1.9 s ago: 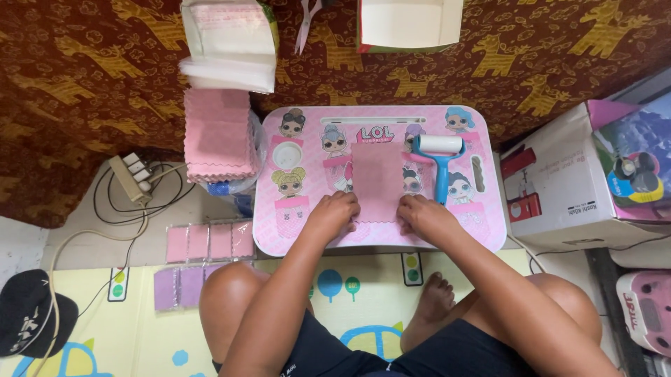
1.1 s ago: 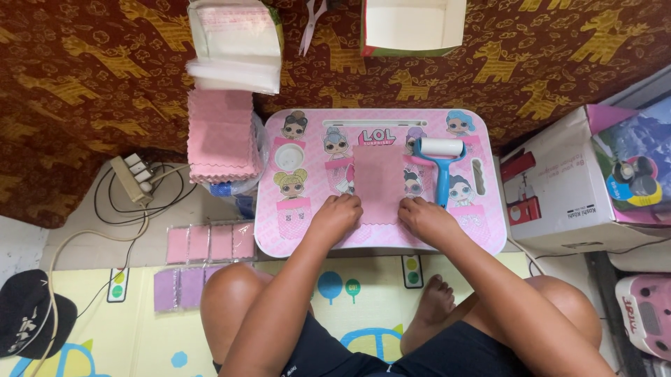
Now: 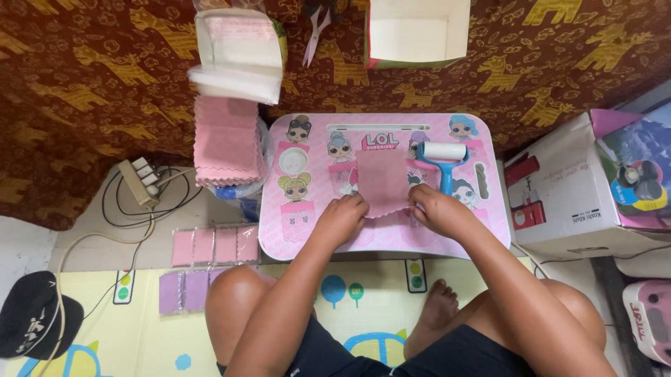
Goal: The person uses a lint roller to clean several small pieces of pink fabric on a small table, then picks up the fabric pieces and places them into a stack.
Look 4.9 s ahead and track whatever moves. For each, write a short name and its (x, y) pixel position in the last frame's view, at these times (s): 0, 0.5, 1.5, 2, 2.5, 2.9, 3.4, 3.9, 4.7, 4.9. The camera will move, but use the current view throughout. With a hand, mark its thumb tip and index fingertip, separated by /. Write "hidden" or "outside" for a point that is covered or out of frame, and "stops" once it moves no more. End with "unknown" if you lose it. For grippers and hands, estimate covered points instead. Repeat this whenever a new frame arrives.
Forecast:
pink and gray cloth with zigzag edges: (383, 182) (390, 201) (381, 198) (381, 201) stops
blue-handled lint roller: (443, 164) (443, 164) (432, 151) (390, 168) (401, 167) (400, 168) (370, 169) (385, 170) (371, 172) (403, 173)
left hand: (363, 221)/(363, 216) (367, 170)/(372, 153) (369, 227)/(358, 190) (359, 230)/(349, 193) (358, 231)/(344, 193) stops
right hand: (413, 209)/(416, 208) (429, 173)/(436, 171) (463, 164)/(454, 146) (428, 167)/(404, 158) (432, 164)/(413, 160) (433, 167)/(414, 164) (401, 168)/(381, 165) (412, 172)/(393, 165) (401, 174)/(381, 167) (433, 172)/(414, 166)

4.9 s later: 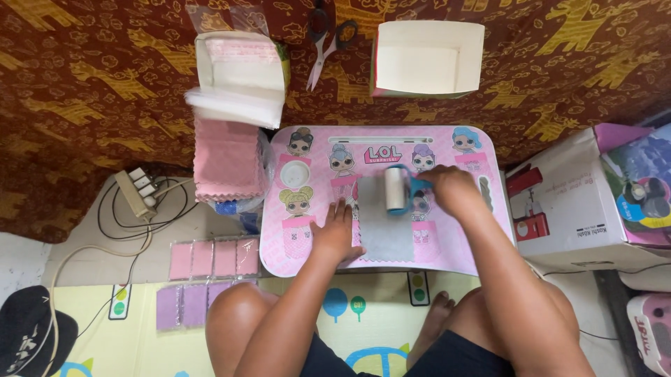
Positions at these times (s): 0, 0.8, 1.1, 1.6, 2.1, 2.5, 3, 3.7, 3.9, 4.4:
blue-handled lint roller: (407, 187) (373, 216) (415, 215) (398, 217) (427, 228) (406, 235) (425, 235) (423, 236) (382, 238) (427, 240)
left hand: (362, 252)/(348, 208) (357, 258)/(350, 206) (353, 257)/(349, 208) (344, 215)/(356, 199) (360, 215)/(366, 199) (349, 210)/(359, 195) (344, 212)/(360, 198) (357, 217)/(360, 199) (354, 216)/(358, 199) (363, 228)/(359, 200)
right hand: (438, 186)/(418, 180) (401, 219)/(387, 212) (443, 217)/(429, 210) (424, 219)/(408, 212) (459, 236)/(442, 227) (436, 236)/(420, 233) (456, 238)/(440, 229) (454, 239)/(439, 229) (412, 244)/(396, 234) (452, 248)/(438, 235)

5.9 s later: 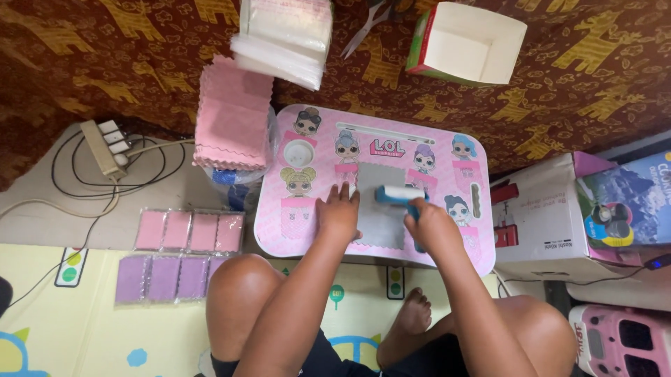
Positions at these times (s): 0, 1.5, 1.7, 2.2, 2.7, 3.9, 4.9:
blue-handled lint roller: (407, 204) (376, 172) (377, 192) (386, 257) (403, 208) (456, 183) (454, 183)
left hand: (357, 236)/(356, 194) (353, 246)/(338, 192) (348, 245)/(339, 192) (342, 236)/(338, 191) (355, 239)/(353, 198) (347, 214)/(346, 185) (344, 250)/(348, 241)
right hand: (407, 220)/(408, 208) (376, 189)/(380, 177) (376, 209)/(380, 198) (392, 278)/(394, 262) (404, 227)/(405, 215) (448, 207)/(461, 192) (400, 252)/(404, 245)

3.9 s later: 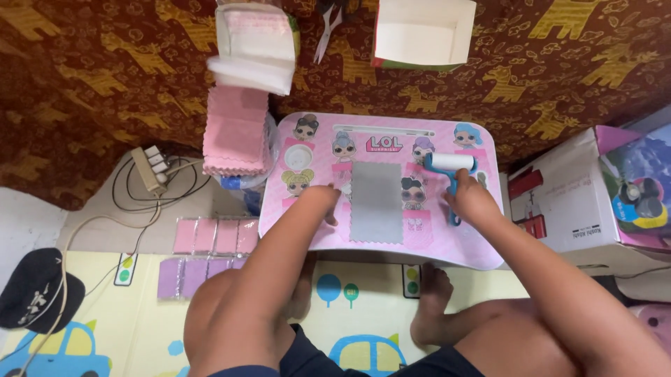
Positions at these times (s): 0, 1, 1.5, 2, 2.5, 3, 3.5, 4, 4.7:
blue-handled lint roller: (452, 173) (448, 172) (448, 172) (448, 172) (448, 172) (448, 172) (448, 172) (448, 172) (439, 163)
left hand: (340, 210)/(341, 183) (341, 245)/(345, 237) (352, 253)/(355, 232) (354, 230)/(355, 226) (352, 197)/(354, 190) (353, 199)/(352, 188) (351, 198)/(350, 186) (346, 197)/(350, 190) (338, 203)/(349, 198)
right hand: (445, 198)/(458, 181) (400, 246)/(403, 240) (401, 240)/(401, 234) (408, 223)/(407, 224) (401, 204)/(401, 188) (399, 204)/(398, 187) (400, 201)/(398, 185) (399, 200)/(395, 190) (449, 194)/(453, 173)

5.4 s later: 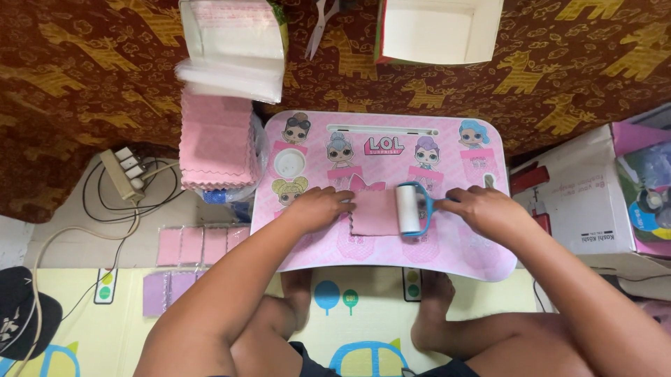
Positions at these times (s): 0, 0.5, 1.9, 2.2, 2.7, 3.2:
blue-handled lint roller: (421, 207) (407, 208) (375, 208) (420, 208) (426, 201) (371, 204)
left hand: (335, 211)/(349, 209) (329, 207)/(341, 198) (336, 209)/(339, 192) (351, 228)/(351, 194) (354, 221)/(355, 186) (339, 205)/(346, 182)
right hand: (464, 206)/(442, 206) (452, 209)/(430, 211) (417, 207)/(393, 208) (468, 208)/(440, 207) (474, 203)/(448, 201) (412, 205)/(387, 203)

